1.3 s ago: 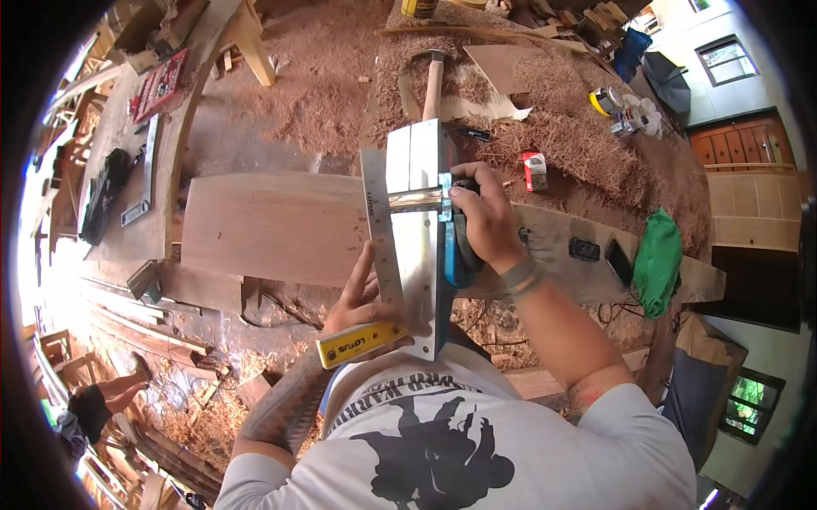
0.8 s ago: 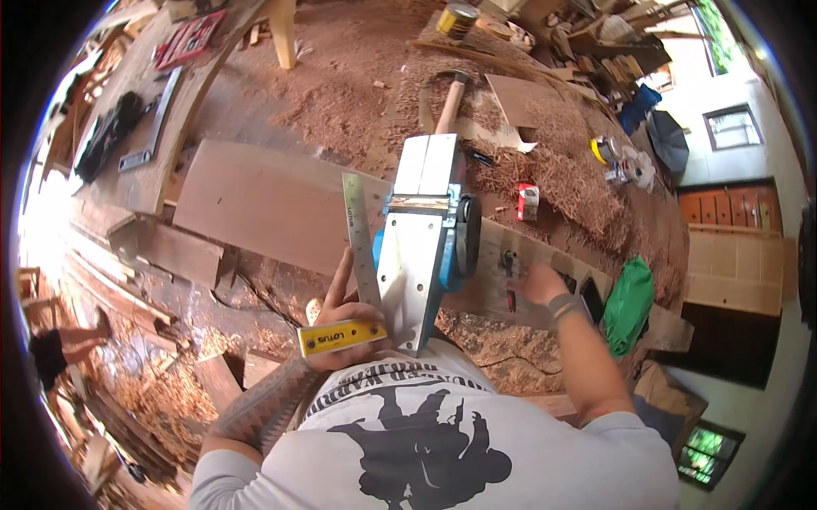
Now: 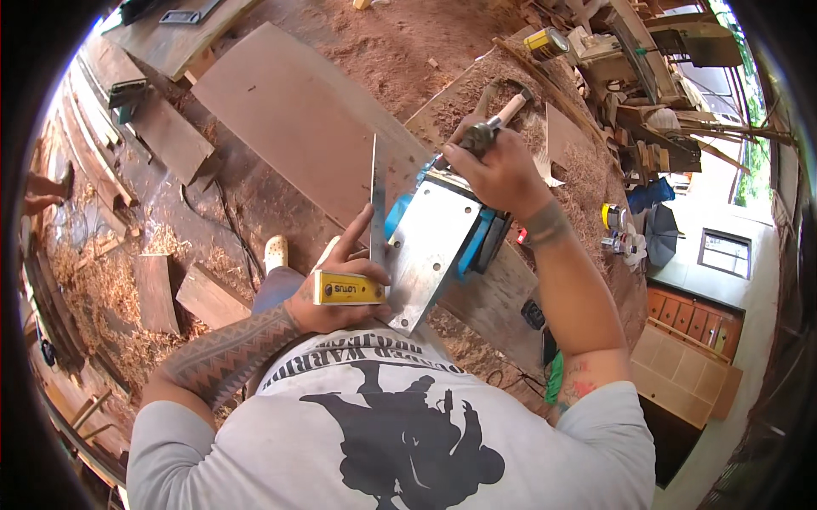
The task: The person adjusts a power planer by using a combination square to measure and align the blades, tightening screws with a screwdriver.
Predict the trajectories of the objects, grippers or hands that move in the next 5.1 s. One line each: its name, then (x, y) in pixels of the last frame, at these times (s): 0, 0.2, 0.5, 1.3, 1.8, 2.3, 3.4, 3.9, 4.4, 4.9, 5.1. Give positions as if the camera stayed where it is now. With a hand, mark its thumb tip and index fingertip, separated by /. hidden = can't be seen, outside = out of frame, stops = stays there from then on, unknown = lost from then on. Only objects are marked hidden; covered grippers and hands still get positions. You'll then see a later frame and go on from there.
try square with yellow handle: (377, 237) (376, 241) (375, 240) (376, 237) (354, 202) (331, 125) (326, 150) stops
ratchet wrench with red and black handle: (465, 144) (453, 143) (456, 142) (456, 150) (530, 194) (518, 196) (451, 141) (465, 140) (517, 125) (515, 160) (519, 154)
left hand: (385, 311)/(384, 285) (384, 316)/(383, 289) (385, 317)/(386, 288) (382, 314)/(387, 287) (354, 274)/(363, 245) (355, 196)/(364, 171) (439, 175)/(441, 169) (439, 175)/(440, 169) (449, 180)/(437, 170) stops
right hand: (451, 153)/(456, 155) (437, 152)/(450, 155) (441, 146)/(455, 154) (448, 162)/(460, 160) (503, 204)/(513, 192) (501, 200)/(508, 194) (437, 138)/(451, 145) (447, 139)/(456, 146) (496, 121)/(496, 129) (495, 153)/(496, 161) (497, 150)/(501, 156)

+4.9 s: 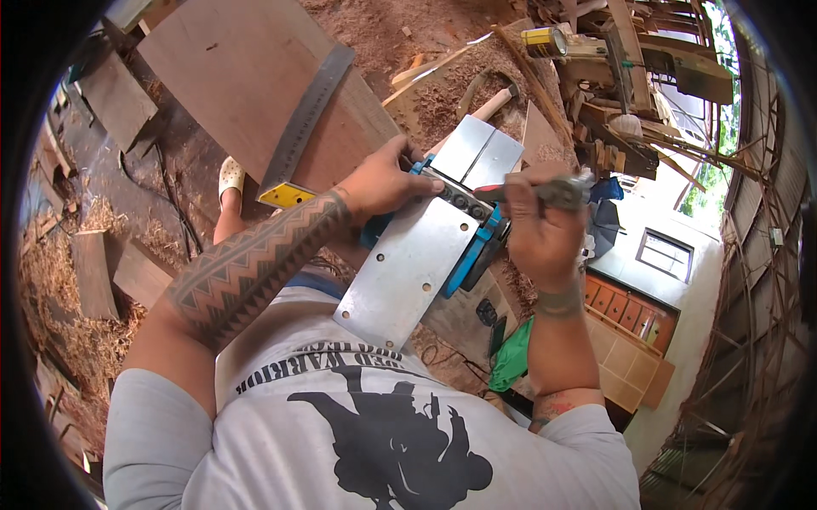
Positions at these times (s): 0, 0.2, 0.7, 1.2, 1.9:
ratchet wrench with red and black handle: (530, 194) (538, 191) (579, 197) (539, 211) (456, 297)
left hand: (439, 186)/(420, 167) (441, 186)/(420, 168) (441, 186)/(421, 168) (457, 196)/(412, 164) (322, 267)/(319, 249)
right hand: (510, 181)/(506, 188) (514, 179)/(515, 185) (574, 186)/(556, 186) (523, 200)/(523, 207) (454, 275)/(456, 288)

